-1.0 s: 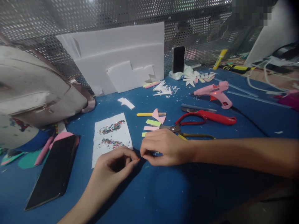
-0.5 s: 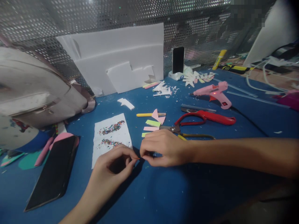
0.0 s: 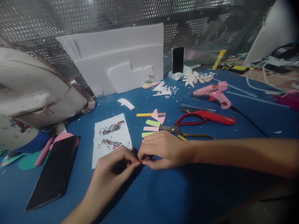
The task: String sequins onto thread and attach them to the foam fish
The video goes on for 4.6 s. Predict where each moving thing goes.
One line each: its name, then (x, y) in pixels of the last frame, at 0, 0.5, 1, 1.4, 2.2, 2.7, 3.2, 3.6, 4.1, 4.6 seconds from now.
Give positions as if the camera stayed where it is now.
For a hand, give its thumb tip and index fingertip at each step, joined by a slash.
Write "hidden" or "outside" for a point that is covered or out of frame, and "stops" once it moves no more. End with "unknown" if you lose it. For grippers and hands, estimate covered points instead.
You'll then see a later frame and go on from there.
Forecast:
thin thread with sequins: (143, 162) (142, 161) (142, 161) (144, 147) (144, 147) (144, 148) (144, 147) (143, 148) (142, 153) (143, 158)
tiny blue sequin: hidden hidden hidden hidden hidden hidden hidden (150, 178) (136, 157) (138, 162)
left hand: (138, 161)/(136, 167) (137, 162)/(135, 167) (139, 164)/(139, 168) (149, 174)/(150, 175) (145, 169)/(148, 175) (149, 173)/(150, 178) (146, 171)/(149, 176) (147, 172)/(149, 178) (133, 157)/(131, 159) (133, 164)/(133, 161)
right hand: (144, 162)/(143, 161) (145, 160)/(142, 159) (145, 156)/(142, 159) (144, 145)/(142, 146) (144, 144)/(143, 146) (144, 145)/(143, 146) (144, 145)/(144, 146) (144, 146)/(143, 147) (146, 152)/(146, 154) (145, 158)/(146, 158)

